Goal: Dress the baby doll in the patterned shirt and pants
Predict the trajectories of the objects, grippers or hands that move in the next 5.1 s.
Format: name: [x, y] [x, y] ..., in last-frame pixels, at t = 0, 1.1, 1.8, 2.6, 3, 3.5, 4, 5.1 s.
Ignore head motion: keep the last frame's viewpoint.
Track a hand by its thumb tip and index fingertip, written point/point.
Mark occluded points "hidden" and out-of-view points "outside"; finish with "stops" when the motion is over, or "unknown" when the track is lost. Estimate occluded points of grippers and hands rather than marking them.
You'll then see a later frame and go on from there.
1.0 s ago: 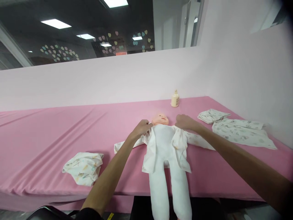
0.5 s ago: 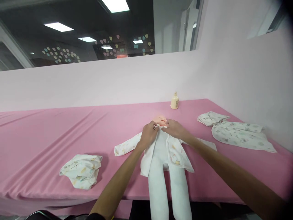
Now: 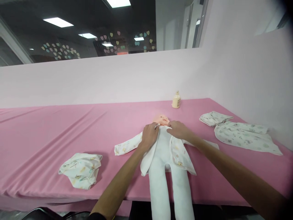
left hand: [158, 126]/[160, 127] [161, 126]/[162, 130] [160, 127]/[162, 132] [161, 126]/[161, 130] [160, 131]/[161, 132] [157, 134]/[157, 138] [157, 134]/[160, 134] [162, 138]/[165, 140]
right hand: [170, 130]/[171, 132] [163, 123]/[164, 127] [162, 130]/[157, 126] [164, 134]/[161, 126] [166, 137]/[164, 130] [172, 134]/[173, 137] [173, 135]/[173, 138] [169, 138]/[165, 138]

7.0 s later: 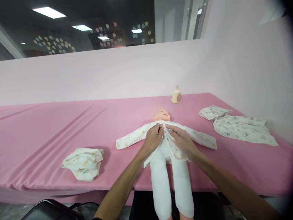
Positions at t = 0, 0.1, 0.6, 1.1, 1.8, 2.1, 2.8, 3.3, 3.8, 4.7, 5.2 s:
left hand: [163, 127]/[165, 132] [163, 127]/[165, 132] [163, 127]/[164, 132] [164, 128]/[165, 133] [165, 130]/[166, 133] [166, 130]/[167, 133] [160, 143]/[159, 148] [163, 144]/[166, 141] [168, 143]/[170, 142] [169, 145]/[173, 145] [169, 145]/[173, 143]
right hand: [170, 131]/[165, 125] [169, 130]/[164, 124] [169, 129]/[164, 128] [168, 128]/[164, 128] [168, 133]/[169, 132] [170, 134]/[169, 133] [172, 148]/[170, 148] [181, 146]/[174, 142] [181, 146]/[178, 148] [178, 152]/[171, 143] [177, 148]/[172, 147]

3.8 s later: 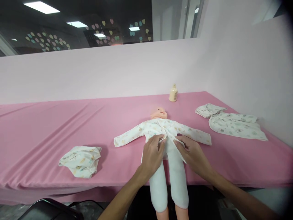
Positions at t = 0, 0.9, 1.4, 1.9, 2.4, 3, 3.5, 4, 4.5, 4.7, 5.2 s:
left hand: [164, 140]/[166, 139] [165, 142]/[169, 142] [165, 142]/[169, 139] [164, 142]/[168, 147] [165, 141]/[169, 147] [165, 139]/[169, 147] [164, 139]/[165, 147] [164, 139]/[164, 146] [164, 138]/[165, 146] [165, 145]/[166, 147] [150, 162]/[152, 158]
right hand: [176, 142]/[174, 144] [174, 147]/[167, 140] [173, 144]/[168, 144] [171, 152]/[166, 138] [170, 155]/[166, 139] [170, 154]/[165, 140] [171, 152]/[167, 137] [170, 151]/[166, 137] [171, 152]/[167, 139] [172, 157]/[170, 140] [179, 161]/[176, 152]

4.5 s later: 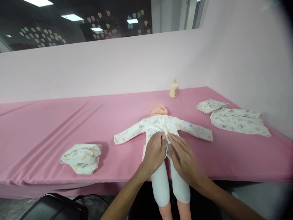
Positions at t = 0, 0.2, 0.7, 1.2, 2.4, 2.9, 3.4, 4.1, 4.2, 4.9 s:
baby doll with white body: [166, 149] [166, 149] [166, 149] [166, 149] hidden hidden hidden [166, 125] stops
orange-patterned white baby shirt: [163, 131] [164, 131] [164, 134] [163, 136] hidden hidden hidden [167, 112] stops
orange-patterned white baby pants: [82, 158] [82, 158] [82, 158] [82, 158] [82, 158] [82, 158] [82, 158] [116, 140] [125, 141] [147, 134]
left hand: [164, 135]/[165, 143] [165, 141]/[167, 143] [151, 159]/[153, 155] [145, 159]/[148, 161] unknown
right hand: [171, 149]/[167, 135] [172, 153]/[170, 137] [180, 157]/[177, 148] [190, 149]/[187, 151] unknown

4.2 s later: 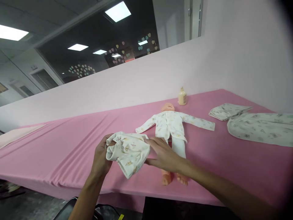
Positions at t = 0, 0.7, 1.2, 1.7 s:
orange-patterned white baby pants: [129, 152] [147, 146] [145, 138] [101, 136]
left hand: [117, 143]/[116, 138] [124, 142]/[126, 132] [121, 133]/[123, 130] [94, 95]/[94, 94]
right hand: [146, 158]/[145, 141] [157, 131]/[162, 137] [159, 118]/[164, 126] [160, 108]/[154, 94]

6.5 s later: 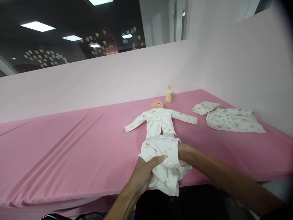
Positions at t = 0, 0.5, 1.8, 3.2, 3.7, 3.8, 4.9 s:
baby doll with white body: [162, 130] [162, 130] [155, 130] stops
orange-patterned white baby pants: [164, 161] [148, 168] [145, 180] [145, 169] [142, 169] [142, 169] [147, 160]
left hand: [165, 156]/[165, 145] [137, 158]/[137, 167] [138, 168]/[145, 165] [148, 154]/[139, 147] [145, 158]/[143, 152] [145, 158]/[145, 152] [145, 161]/[141, 156]

